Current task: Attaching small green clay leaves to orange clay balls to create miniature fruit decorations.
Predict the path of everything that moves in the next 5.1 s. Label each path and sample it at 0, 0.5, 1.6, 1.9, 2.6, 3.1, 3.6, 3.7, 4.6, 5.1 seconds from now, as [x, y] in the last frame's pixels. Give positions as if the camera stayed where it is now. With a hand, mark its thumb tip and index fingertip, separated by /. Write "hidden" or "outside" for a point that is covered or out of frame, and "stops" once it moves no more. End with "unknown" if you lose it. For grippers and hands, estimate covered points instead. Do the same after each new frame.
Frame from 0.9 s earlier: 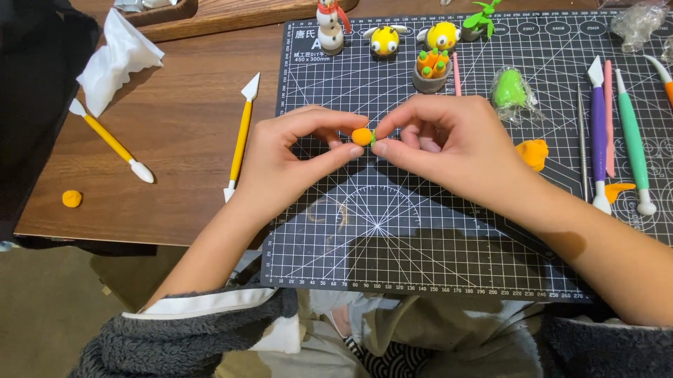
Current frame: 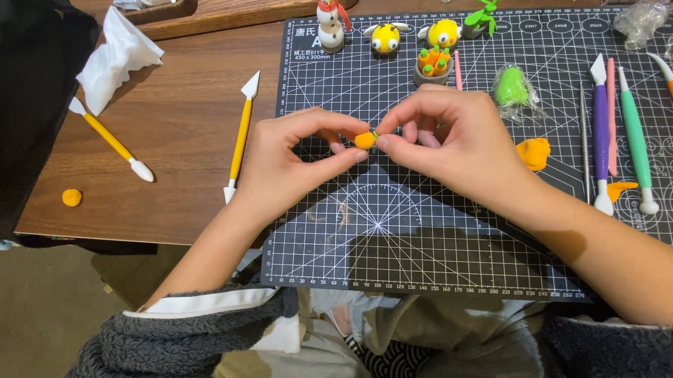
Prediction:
left hand: [364, 154]/[364, 130] [364, 154]/[364, 131] [352, 134]/[367, 125] [359, 142]/[367, 117] [358, 145]/[366, 116] [356, 141]/[372, 117] [358, 144]/[371, 116] [356, 141]/[370, 116] [346, 128]/[373, 143] [345, 129]/[370, 149]
right hand: [378, 141]/[379, 134] [380, 140]/[378, 134] [385, 130]/[380, 123] [382, 131]/[379, 131] [377, 140]/[372, 144] [383, 133]/[379, 123] [380, 135]/[383, 133] [382, 129]/[385, 122] [373, 131]/[372, 116] [374, 133]/[371, 125]

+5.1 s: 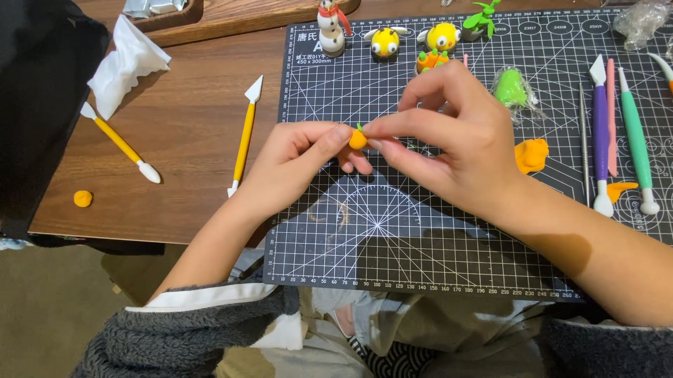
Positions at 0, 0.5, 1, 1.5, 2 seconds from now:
orange clay fruit with green leaves: [357, 139] [365, 135] [364, 135] [367, 123] [413, 115]
left hand: [345, 131]/[371, 150] [352, 136]/[376, 132] [356, 142]/[374, 123] [364, 135]/[371, 109] [377, 119]/[376, 86]
right hand: [375, 134]/[372, 127] [397, 107]/[388, 107] [371, 138]/[381, 119] [447, 63]/[456, 50] [524, 22]/[515, 21]

